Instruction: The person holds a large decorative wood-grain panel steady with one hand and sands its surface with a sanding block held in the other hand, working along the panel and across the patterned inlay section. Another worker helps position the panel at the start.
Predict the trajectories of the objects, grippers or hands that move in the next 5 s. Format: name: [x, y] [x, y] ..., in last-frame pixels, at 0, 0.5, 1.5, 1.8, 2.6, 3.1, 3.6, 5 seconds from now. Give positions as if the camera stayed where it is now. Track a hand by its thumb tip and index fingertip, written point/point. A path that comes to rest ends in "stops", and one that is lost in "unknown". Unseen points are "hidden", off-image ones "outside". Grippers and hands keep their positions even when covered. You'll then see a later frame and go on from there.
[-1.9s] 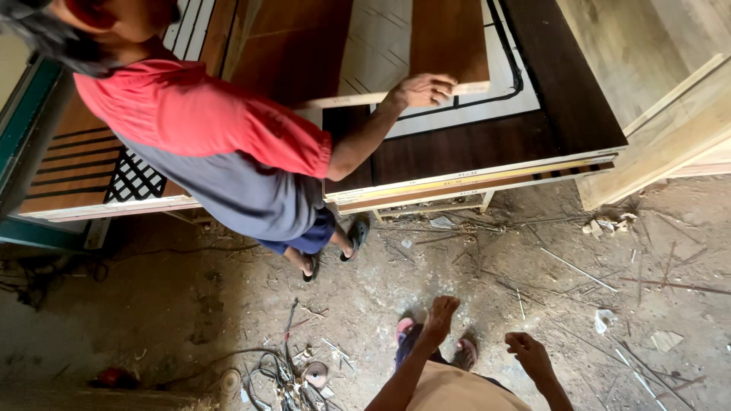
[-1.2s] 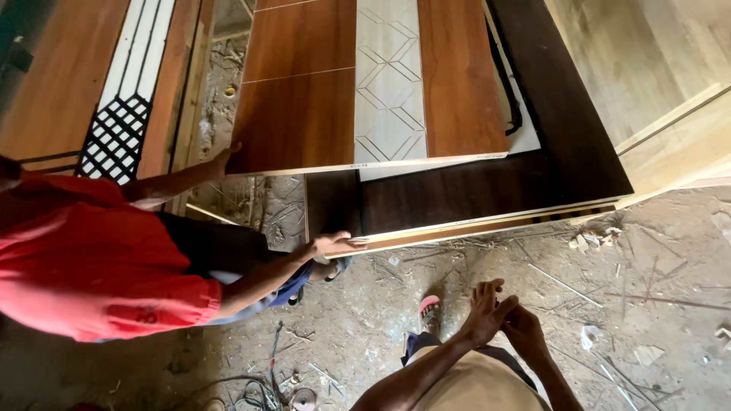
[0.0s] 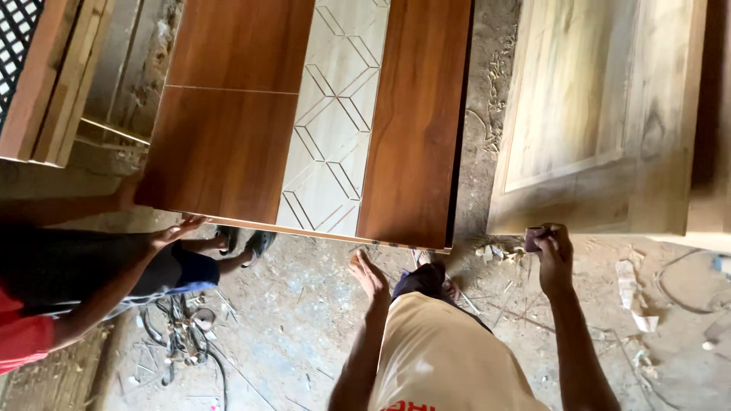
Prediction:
small dark sanding block: [535, 239] [488, 150] [360, 120] [362, 125] [352, 218] [356, 181] [352, 187] [344, 182]
left hand: [364, 246]/[364, 247] [362, 234]/[351, 238] [377, 227]/[369, 244] [380, 227]/[372, 244] [381, 234]/[372, 253] [382, 232]/[374, 250] [382, 225]/[373, 245] [384, 221]/[373, 244]
right hand: [540, 239]/[541, 235] [484, 149]/[483, 146] [362, 123]/[358, 119] [364, 121]/[360, 124] [352, 214]/[352, 214] [355, 191]/[354, 184] [352, 198]/[350, 191] [344, 191]/[342, 185]

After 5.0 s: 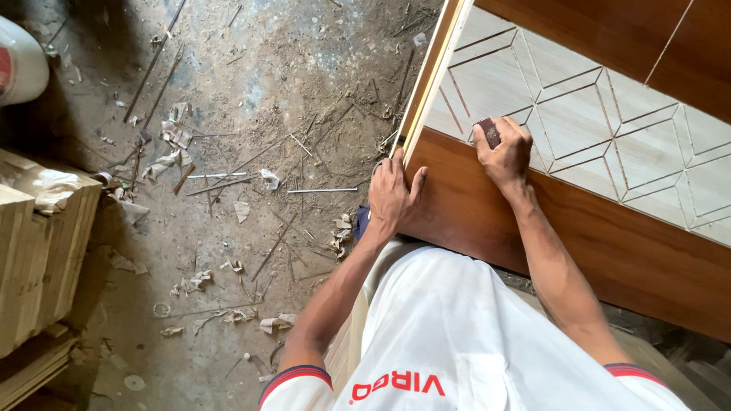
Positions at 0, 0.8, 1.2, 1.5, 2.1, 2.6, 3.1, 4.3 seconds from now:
small dark sanding block: [489, 132] [529, 121] [569, 160] [558, 161] [531, 102] [530, 105] [533, 114] [514, 39]
left hand: [425, 169]/[400, 147] [416, 166]/[398, 150] [415, 123]/[399, 127] [412, 120]/[398, 137] stops
right hand: [478, 128]/[486, 129] [514, 119]/[521, 121] [555, 155]/[563, 157] [546, 156]/[554, 157] [524, 99]/[530, 99] [523, 99]/[530, 102] [528, 113]/[533, 112] [506, 41]/[511, 37]

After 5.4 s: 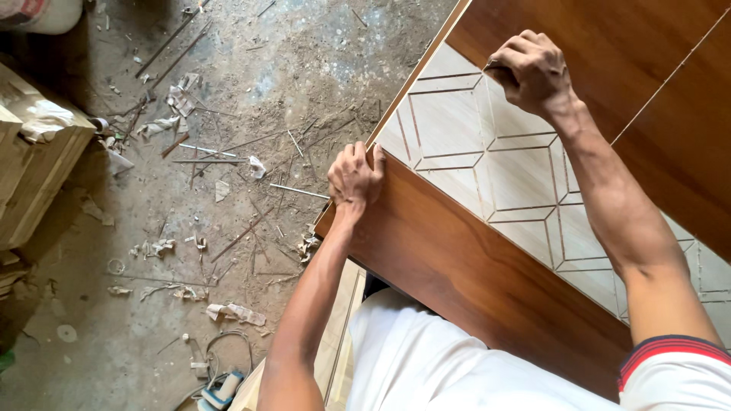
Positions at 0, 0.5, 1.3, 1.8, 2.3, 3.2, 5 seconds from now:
small dark sanding block: [498, 71] [473, 79] [499, 63] [461, 45] [492, 77] [507, 134] hidden
left hand: [378, 145]/[365, 157] [380, 148]/[365, 160] [378, 143]/[365, 155] [379, 145]/[365, 158] [376, 142]/[363, 154] [373, 139]/[360, 150] [363, 134]/[360, 148]
right hand: [496, 71]/[498, 70] [468, 70]/[469, 72] [488, 67]/[492, 63] [454, 41]/[463, 38] [486, 78]/[495, 76] [496, 134]/[504, 135] [476, 135]/[481, 139]

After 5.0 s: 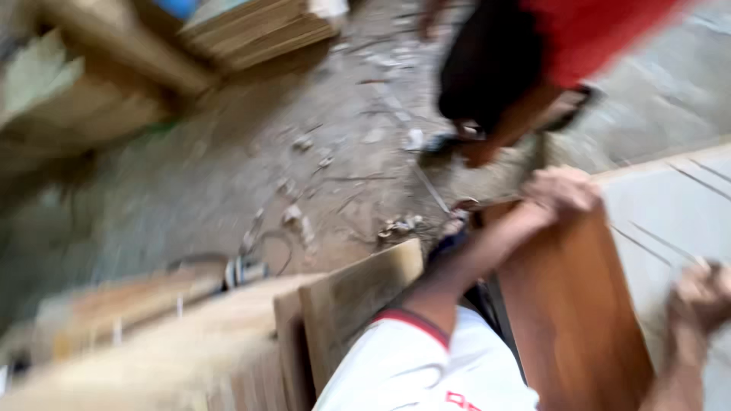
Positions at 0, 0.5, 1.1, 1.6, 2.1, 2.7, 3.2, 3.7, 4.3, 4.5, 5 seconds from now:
small dark sanding block: hidden [685, 288] [687, 257] [574, 273] [568, 268] [585, 250] [572, 258] [575, 256] [576, 290] [583, 266] outside
left hand: [597, 180]/[579, 188] [579, 197]/[556, 196] [572, 194]/[551, 192] [550, 204]/[543, 196] [580, 143]/[583, 142] outside outside outside outside outside outside
right hand: [690, 263]/[689, 270] [684, 277]/[690, 283] [688, 255]/[689, 261] [585, 262]/[569, 271] [578, 257]/[561, 261] [600, 251]/[591, 254] [586, 268]/[578, 261] [586, 265]/[581, 257] [581, 300]/[580, 293] [600, 277]/[593, 272] outside

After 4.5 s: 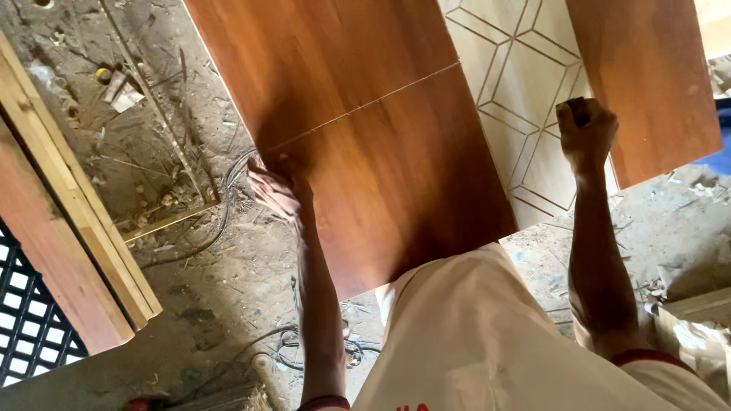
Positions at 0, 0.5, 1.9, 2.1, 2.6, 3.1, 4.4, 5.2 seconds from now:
small dark sanding block: [579, 111] [422, 131] [318, 170] [319, 181] [277, 190] [283, 183] [447, 109] [301, 177]
left hand: [286, 157]/[253, 162] [313, 205]/[285, 200] [196, 102]/[197, 86] [223, 40]/[224, 22] outside outside outside outside
right hand: [557, 104]/[560, 107] [406, 130]/[410, 132] [311, 153]/[316, 159] [311, 167]/[317, 170] [283, 177]/[279, 184] [291, 177]/[288, 180] [446, 107]/[447, 107] [309, 169]/[311, 171]

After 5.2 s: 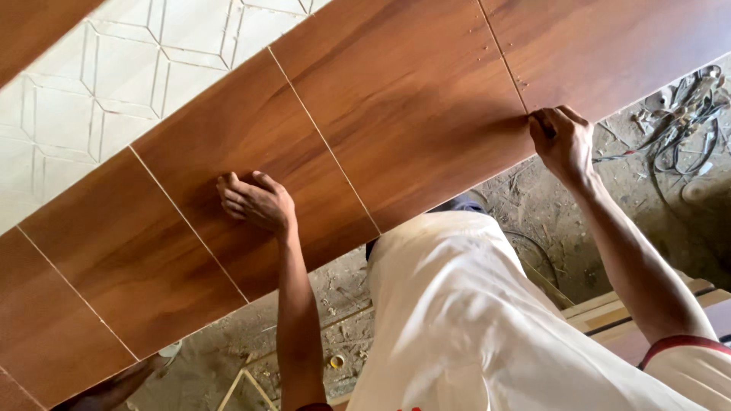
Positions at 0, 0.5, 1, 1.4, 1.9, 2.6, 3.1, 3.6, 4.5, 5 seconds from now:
small dark sanding block: [545, 123] [510, 52] outside [559, 155] [412, 225] [352, 130] [297, 45] [298, 34] [418, 216] [404, 194]
left hand: [256, 170]/[232, 173] [261, 174]/[235, 174] [259, 173]/[234, 173] [256, 171]/[233, 170] [163, 217]/[139, 226] [179, 217]/[155, 227] [180, 215]/[156, 226] [178, 218]/[154, 228] [200, 210]/[161, 215] [200, 213]/[164, 217]

